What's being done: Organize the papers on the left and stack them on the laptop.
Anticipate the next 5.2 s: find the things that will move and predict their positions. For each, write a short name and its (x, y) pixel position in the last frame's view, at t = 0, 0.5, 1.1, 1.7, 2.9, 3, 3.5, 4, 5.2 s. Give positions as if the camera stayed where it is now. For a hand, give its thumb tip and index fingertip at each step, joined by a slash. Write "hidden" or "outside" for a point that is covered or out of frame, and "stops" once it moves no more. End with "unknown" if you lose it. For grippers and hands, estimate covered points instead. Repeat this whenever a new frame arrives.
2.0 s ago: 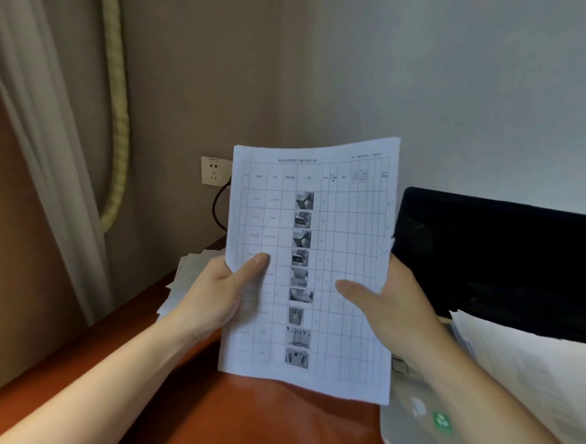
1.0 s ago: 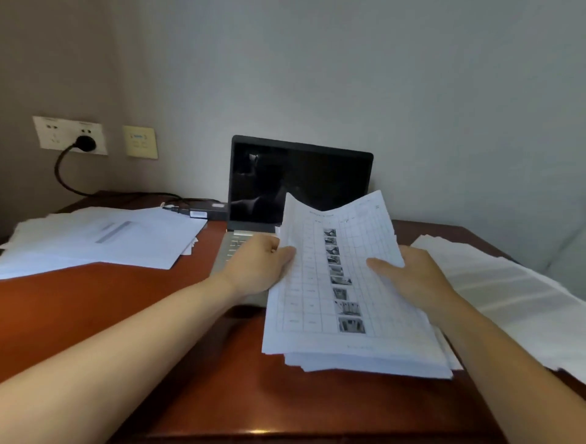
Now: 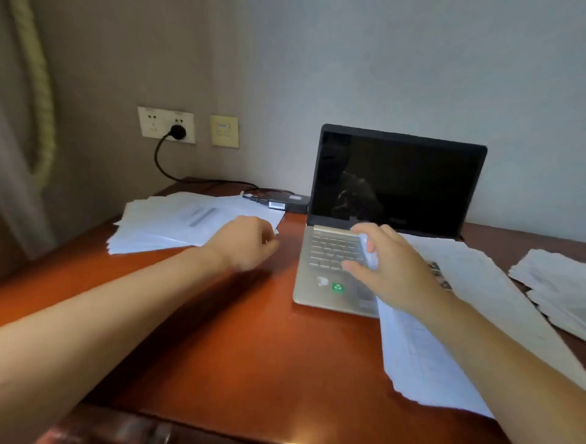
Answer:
sheets with stamp and gray bar: (188, 220) (193, 219) (192, 228) (190, 223) (190, 229) (190, 229) (186, 226) (179, 225) (178, 229)
left hand: (276, 241)/(270, 248) (211, 247)/(230, 236) (212, 234)/(220, 233) (205, 246)/(227, 242) (216, 218)/(207, 225) (217, 214)/(207, 219) (210, 219)/(221, 182) (220, 243)/(228, 241) (209, 227)/(208, 222)
right hand: (344, 263)/(350, 232) (257, 244)/(249, 242) (249, 248)/(246, 243) (252, 241)/(244, 231) (264, 233)/(262, 239) (262, 231)/(266, 241) (252, 228)/(257, 215) (238, 251)/(237, 246) (250, 245)/(250, 249)

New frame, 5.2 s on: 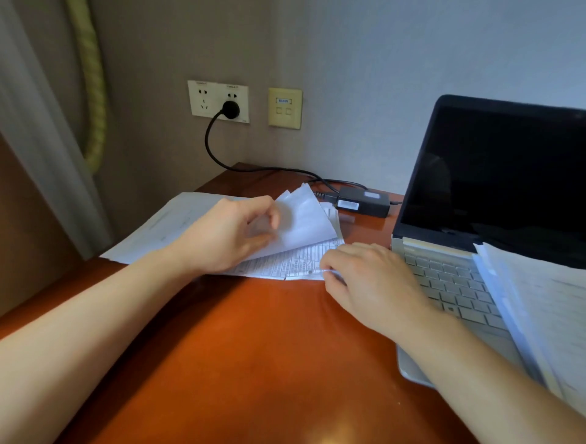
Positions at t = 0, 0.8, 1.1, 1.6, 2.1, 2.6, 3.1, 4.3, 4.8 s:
sheets with stamp and gray bar: (229, 227) (229, 228) (244, 236) (267, 237) (305, 254) (329, 228) (328, 166) (324, 186) (433, 242)
left hand: (271, 238)/(271, 232) (284, 235)/(281, 229) (288, 235)/(314, 208) (282, 251)/(321, 216) (264, 200)/(271, 183) (263, 196)/(276, 192) (247, 161)/(245, 137) (259, 184)/(264, 174) (409, 225)/(426, 243)
right hand: (326, 268)/(324, 271) (328, 247)/(342, 204) (316, 239)/(349, 188) (297, 244)/(305, 212) (380, 207)/(373, 182) (384, 197)/(388, 184) (374, 172)/(387, 138) (362, 204)/(366, 177) outside

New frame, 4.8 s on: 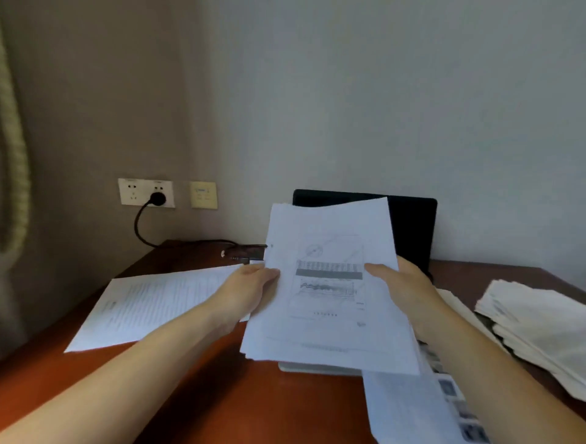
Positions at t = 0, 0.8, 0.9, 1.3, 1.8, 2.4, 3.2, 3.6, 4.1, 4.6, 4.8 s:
sheets with stamp and gray bar: (330, 282) (408, 346) (408, 348) (419, 323) stops
few text sheets: (156, 304) (156, 304) (156, 304) (156, 304) (166, 295) (185, 301) (167, 309) (179, 298) (206, 320) (235, 297) (263, 306)
left hand: (273, 272)/(284, 281) (384, 350)/(367, 360) (386, 349)/(364, 353) (279, 315)/(257, 322) (185, 312)/(187, 309) (199, 285)/(168, 302) (191, 301)/(203, 302) (198, 295)/(199, 302) (230, 331)/(218, 256) (176, 278)/(181, 280) (202, 289)/(214, 299)
right hand: (366, 266)/(363, 258) (482, 349)/(484, 319) (478, 347)/(479, 316) (341, 311)/(344, 310) (239, 315)/(234, 309) (238, 297)/(253, 259) (233, 310)/(226, 282) (231, 289)/(235, 271) (225, 304)/(219, 285) (260, 276)/(247, 261) (295, 288)/(282, 273)

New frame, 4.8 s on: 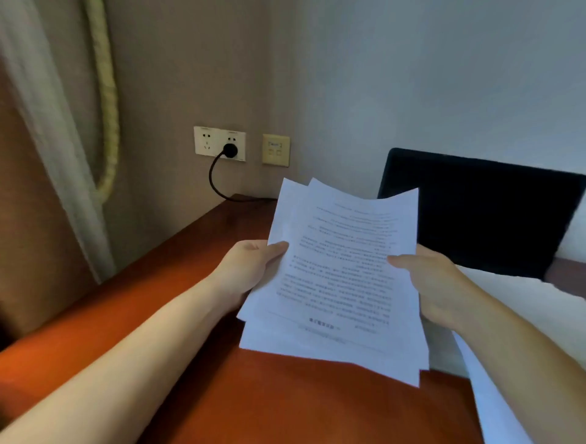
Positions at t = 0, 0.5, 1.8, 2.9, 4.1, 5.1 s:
few text sheets: (339, 275) (533, 347) hidden hidden hidden hidden
thick paper stack: hidden outside outside (283, 301) (295, 201) (286, 197)
left hand: (284, 247)/(294, 260) (464, 304)/(450, 321) (546, 358)/(536, 329) (240, 299)/(248, 278) (231, 164)/(214, 148) (230, 138)/(224, 140)
right hand: (387, 262)/(374, 242) outside outside (326, 310)/(316, 298) (351, 175)/(374, 157) (337, 146)/(348, 128)

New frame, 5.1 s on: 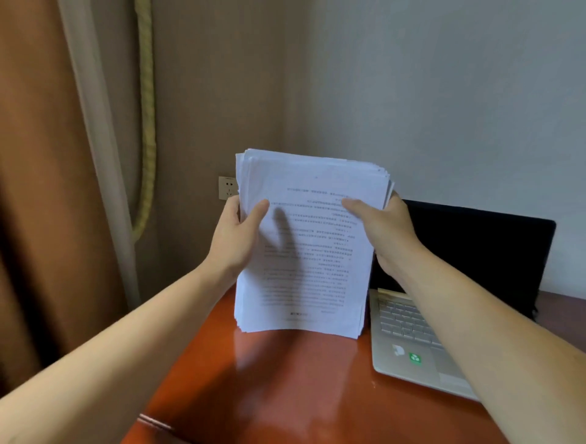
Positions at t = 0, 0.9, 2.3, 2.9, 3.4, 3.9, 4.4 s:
thick paper stack: (307, 243) (305, 245) (314, 235) (297, 244) (299, 268) (295, 263) (306, 241)
left hand: (265, 199)/(258, 198) (262, 142)/(264, 163) (270, 204)/(238, 148) (243, 242)/(239, 234) (228, 253)/(227, 246) (226, 258)/(215, 244) (264, 214)/(256, 177)
right hand: (344, 203)/(352, 189) (367, 174)/(367, 180) (346, 208)/(335, 200) (357, 261)/(359, 246) (356, 269)/(366, 250) (347, 264)/(352, 249) (338, 205)/(344, 204)

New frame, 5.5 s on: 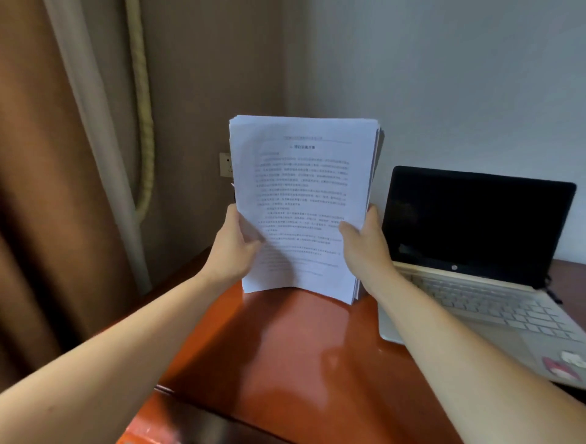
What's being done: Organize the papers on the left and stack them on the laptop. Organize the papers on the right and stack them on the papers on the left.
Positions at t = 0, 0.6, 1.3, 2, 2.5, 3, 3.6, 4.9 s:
thick paper stack: (302, 209) (304, 211) (276, 284) (244, 264) (243, 264) (289, 264) hidden hidden
left hand: (259, 238)/(253, 213) (250, 208)/(254, 207) (244, 267)/(242, 267) (226, 249)/(219, 247) (274, 250)/(260, 230) (530, 301)/(509, 282) outside outside
right hand: (346, 222)/(350, 213) (350, 210)/(351, 207) (318, 260)/(321, 260) (284, 254)/(284, 251) (318, 258)/(320, 247) (582, 318)/(579, 310) outside outside

